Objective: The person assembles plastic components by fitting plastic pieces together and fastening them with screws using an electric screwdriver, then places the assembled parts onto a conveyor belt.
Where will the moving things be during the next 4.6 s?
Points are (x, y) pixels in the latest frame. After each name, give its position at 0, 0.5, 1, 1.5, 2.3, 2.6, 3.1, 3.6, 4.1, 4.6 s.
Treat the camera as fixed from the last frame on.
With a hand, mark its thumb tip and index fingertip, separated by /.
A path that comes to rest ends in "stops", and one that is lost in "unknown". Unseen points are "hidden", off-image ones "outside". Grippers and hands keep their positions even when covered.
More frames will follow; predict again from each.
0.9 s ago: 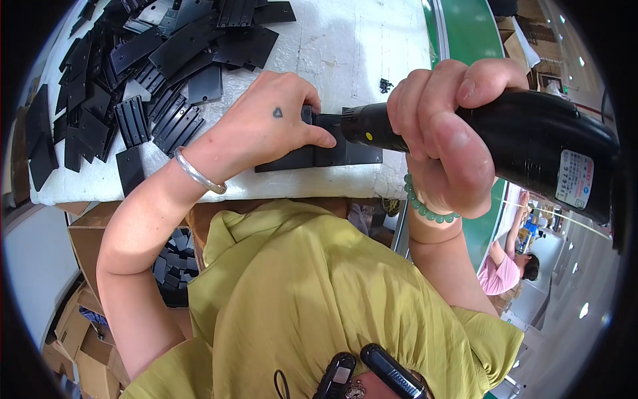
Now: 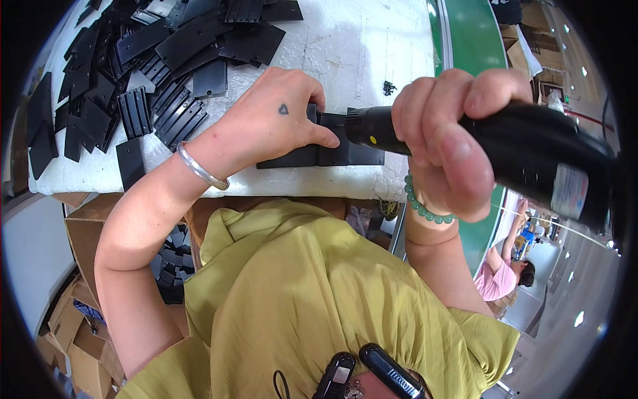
black electric screwdriver: (478, 143) (512, 178) (512, 204) (503, 209) (479, 219) (463, 216) (448, 207) (431, 203) (467, 154) (469, 187)
black hinged plastic stand assembly: (325, 147) (329, 143) (329, 143) (329, 143) (337, 135) (335, 135) (337, 137) (339, 137) (359, 64) (375, 169)
left hand: (327, 133)/(312, 104) (332, 81)/(338, 75) (336, 102)/(346, 106) (343, 111)/(350, 120) (327, 133)/(317, 99) (332, 136)/(319, 107) (334, 137)/(323, 106) (335, 137)/(326, 105) (334, 85)/(318, 41) (218, 94)/(282, 143)
right hand: (459, 133)/(481, 81) (564, 231)/(597, 197) (558, 276)/(593, 249) (552, 283)/(584, 256) (472, 231)/(524, 178) (439, 236)/(494, 193) (444, 236)/(494, 182) (424, 234)/(473, 188) (472, 154)/(487, 93) (398, 219)/(425, 146)

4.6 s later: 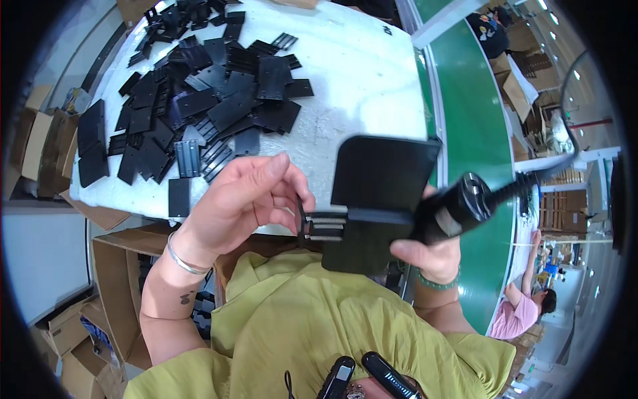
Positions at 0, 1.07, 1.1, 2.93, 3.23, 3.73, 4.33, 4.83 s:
black electric screwdriver: (449, 211) (440, 90) (435, 91) hidden hidden hidden hidden hidden
black hinged plastic stand assembly: (371, 204) (55, 219) (58, 242) hidden hidden hidden hidden hidden
left hand: (269, 148)/(306, 184) (62, 244)/(65, 237) (70, 263)/(72, 257) (245, 186)/(242, 182) (242, 177)/(238, 171) (230, 161)/(227, 156) (215, 160)/(215, 154) (188, 214)/(191, 211)
right hand: (393, 244)/(411, 187) (435, 102)/(441, 93) (435, 103)/(442, 92) (93, 142)/(72, 131) (95, 147)/(78, 136) (106, 161)/(98, 147) (88, 191)/(85, 175) (82, 194)/(73, 184)

